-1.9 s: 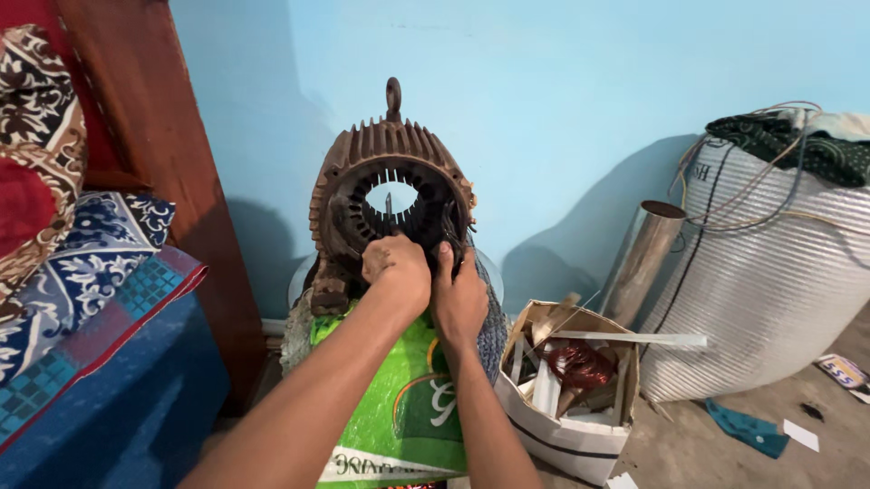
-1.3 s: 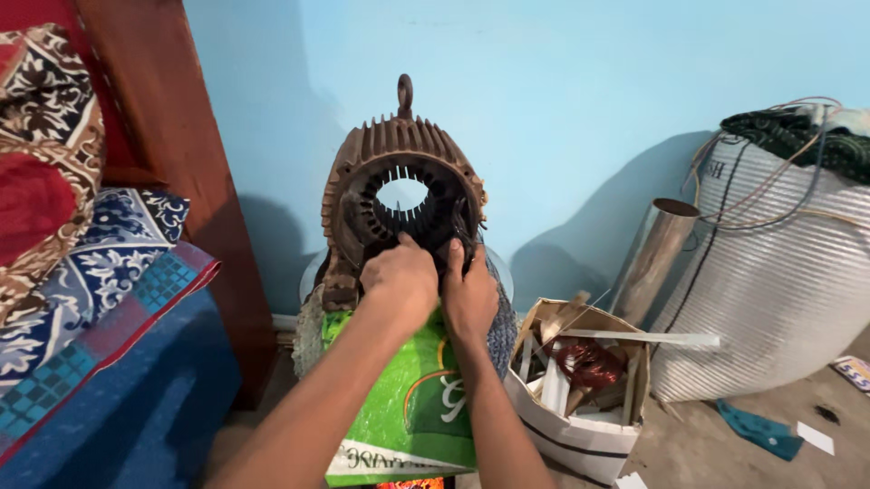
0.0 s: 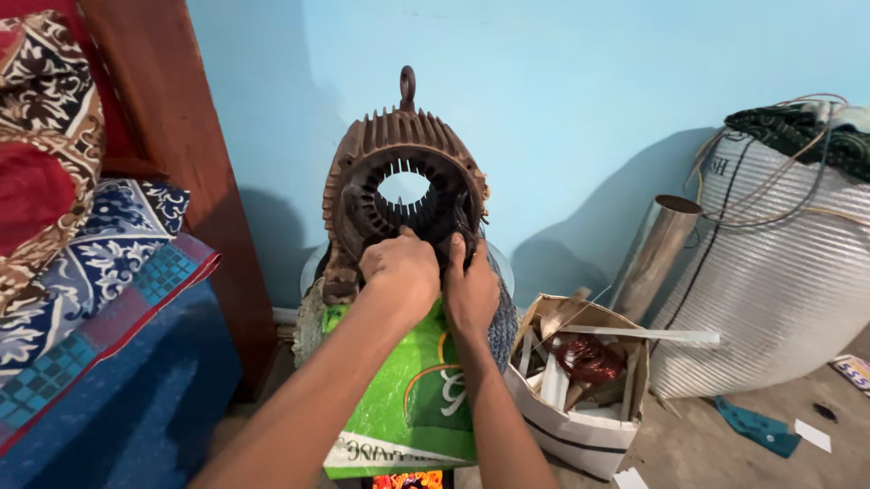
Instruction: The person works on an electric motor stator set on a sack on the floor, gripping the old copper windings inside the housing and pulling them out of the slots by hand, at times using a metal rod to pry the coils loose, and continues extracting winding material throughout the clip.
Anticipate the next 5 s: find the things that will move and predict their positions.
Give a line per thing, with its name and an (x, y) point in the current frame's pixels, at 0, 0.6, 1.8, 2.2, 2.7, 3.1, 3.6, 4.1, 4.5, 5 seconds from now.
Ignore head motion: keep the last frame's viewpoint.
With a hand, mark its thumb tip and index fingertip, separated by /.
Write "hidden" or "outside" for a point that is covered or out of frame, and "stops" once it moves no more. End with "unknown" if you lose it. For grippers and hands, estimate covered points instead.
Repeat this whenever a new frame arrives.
long flat metal file: (405, 234) (402, 221) (399, 226) (402, 226) (401, 225) (400, 231) (397, 228) (401, 220) (382, 220) (404, 233)
left hand: (415, 277)/(399, 234) (404, 267)/(402, 259) (404, 266)/(393, 234) (403, 280)/(403, 257) (408, 284)/(399, 242) (402, 262)/(394, 234) (403, 276)/(386, 228) (407, 266)/(396, 238) (387, 265)/(377, 236) (416, 260)/(398, 227)

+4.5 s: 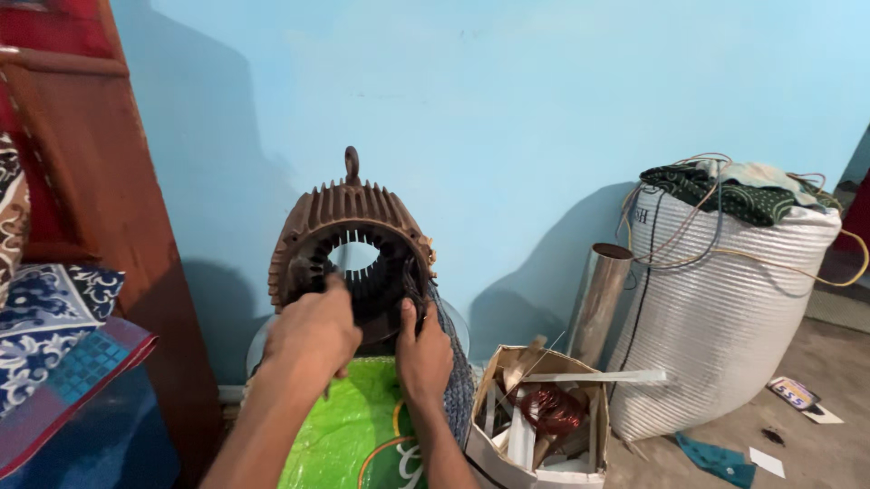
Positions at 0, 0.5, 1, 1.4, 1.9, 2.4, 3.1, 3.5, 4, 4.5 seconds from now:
long flat metal file: (333, 289) (358, 299) (360, 284) (360, 287) (361, 288) (355, 303) (370, 288) stops
left hand: (339, 336)/(329, 306) (370, 327)/(352, 294) (372, 331)/(368, 336) (373, 337)/(374, 328) (384, 326)/(372, 310) (366, 335)/(356, 319) (386, 325)/(371, 317) (387, 318)/(376, 307) (384, 322)/(381, 313) (379, 324)/(380, 328)

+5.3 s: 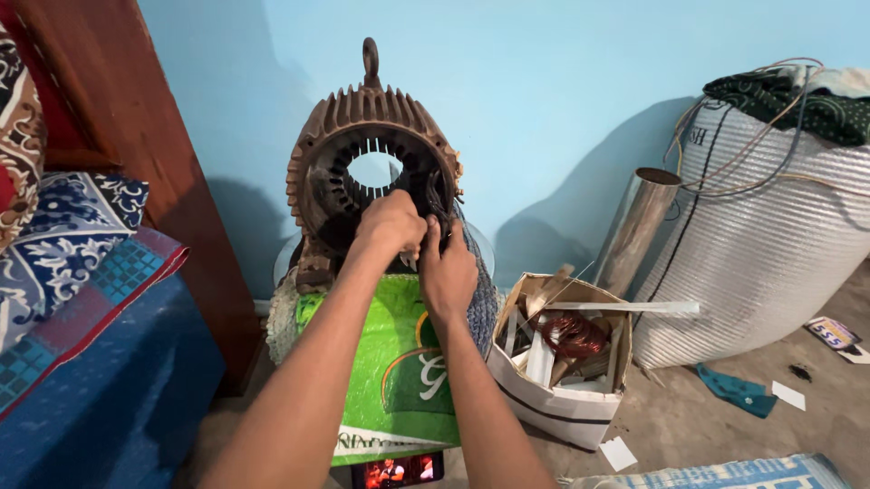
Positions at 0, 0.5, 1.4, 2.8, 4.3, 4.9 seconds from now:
long flat metal file: (400, 198) (397, 208) (397, 204) (402, 204) (399, 218) (398, 197)
left hand: (422, 232)/(411, 244) (423, 229)/(410, 234) (415, 239)/(407, 242) (433, 228)/(410, 239) (427, 222)/(399, 225) (429, 226)/(410, 225)

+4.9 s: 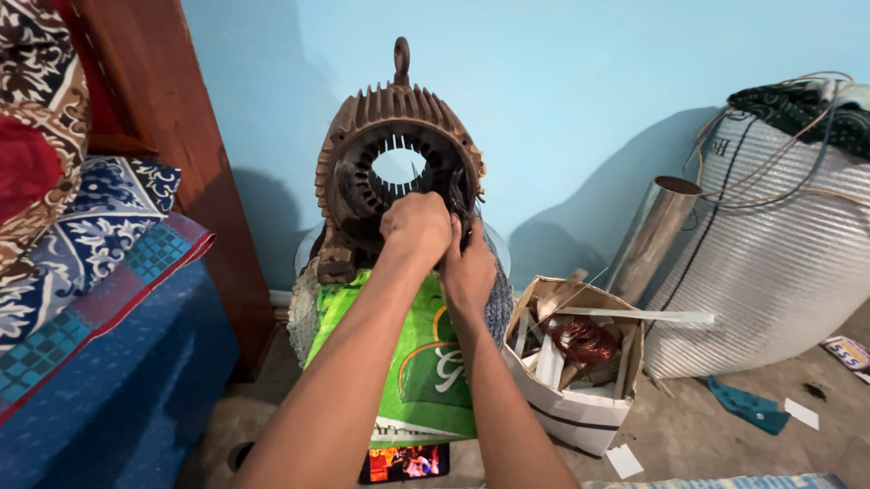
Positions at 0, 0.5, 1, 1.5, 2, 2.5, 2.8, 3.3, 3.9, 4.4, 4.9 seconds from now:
long flat metal file: (417, 194) (417, 196) (407, 322) (420, 276) (409, 226) (385, 213) (395, 246) (399, 228) (409, 204) (408, 201) (408, 220)
left hand: (446, 224)/(427, 223) (449, 222)/(428, 219) (434, 376)/(400, 326) (306, 226)/(327, 236) (351, 208)/(332, 208) (342, 209)/(335, 219) (339, 204)/(329, 209) (339, 208)/(338, 216) (342, 208)/(341, 215) stops
right hand: (454, 219)/(464, 220) (456, 222)/(466, 219) (441, 336)/(447, 319) (416, 312)/(427, 282) (391, 242)/(401, 227) (371, 230)/(384, 216) (395, 271)/(404, 219) (385, 244)/(393, 234) (409, 230)/(413, 201) (399, 228)/(409, 214) (403, 247)/(417, 209)

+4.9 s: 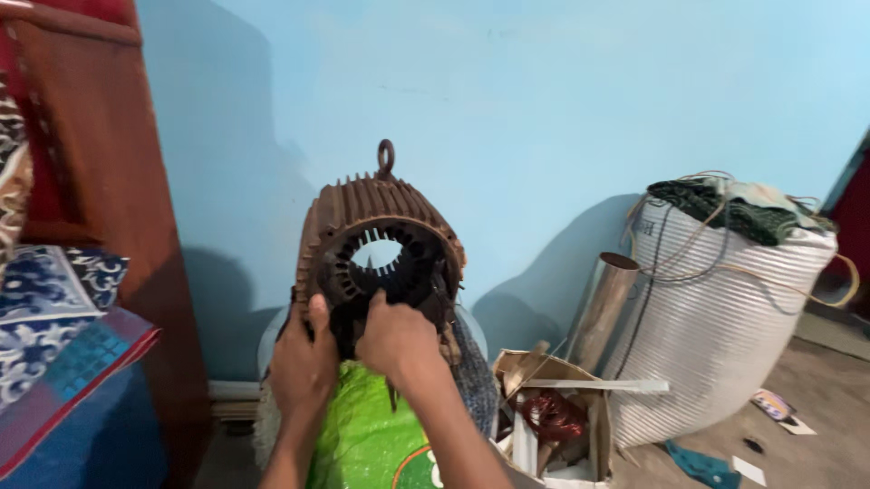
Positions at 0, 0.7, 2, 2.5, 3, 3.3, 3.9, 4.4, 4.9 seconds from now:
long flat metal file: (379, 306) (382, 302) (383, 330) (384, 317) (408, 301) (368, 280) (375, 326) (375, 313) (369, 308)
left hand: (319, 296)/(304, 300) (307, 302)/(293, 283) (311, 300)/(306, 285) (311, 302)/(308, 291) stops
right hand: (375, 334)/(387, 293) (386, 319)/(378, 293) (383, 338)/(388, 317) (386, 337)/(384, 325) (416, 319)/(406, 287) (368, 307)/(363, 304) (381, 339)/(375, 313) (369, 330)/(377, 304) (362, 327)/(371, 304)

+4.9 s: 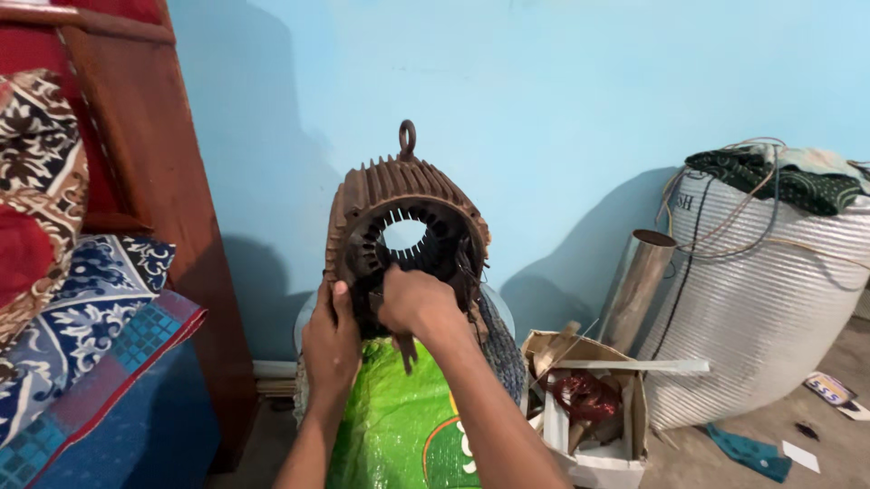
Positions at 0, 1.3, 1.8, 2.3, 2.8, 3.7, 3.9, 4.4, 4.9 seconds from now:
long flat metal file: (397, 289) (394, 285) (400, 316) (381, 274) (380, 299) (383, 317) (379, 292) (440, 299) (388, 281)
right hand: (391, 308)/(399, 286) (390, 304)/(393, 298) (391, 311)/(395, 287) (375, 295)/(379, 295) (375, 308)/(381, 296) (378, 327)/(384, 293) (372, 311)/(381, 295) (430, 307)/(423, 276) (388, 270)/(396, 277)

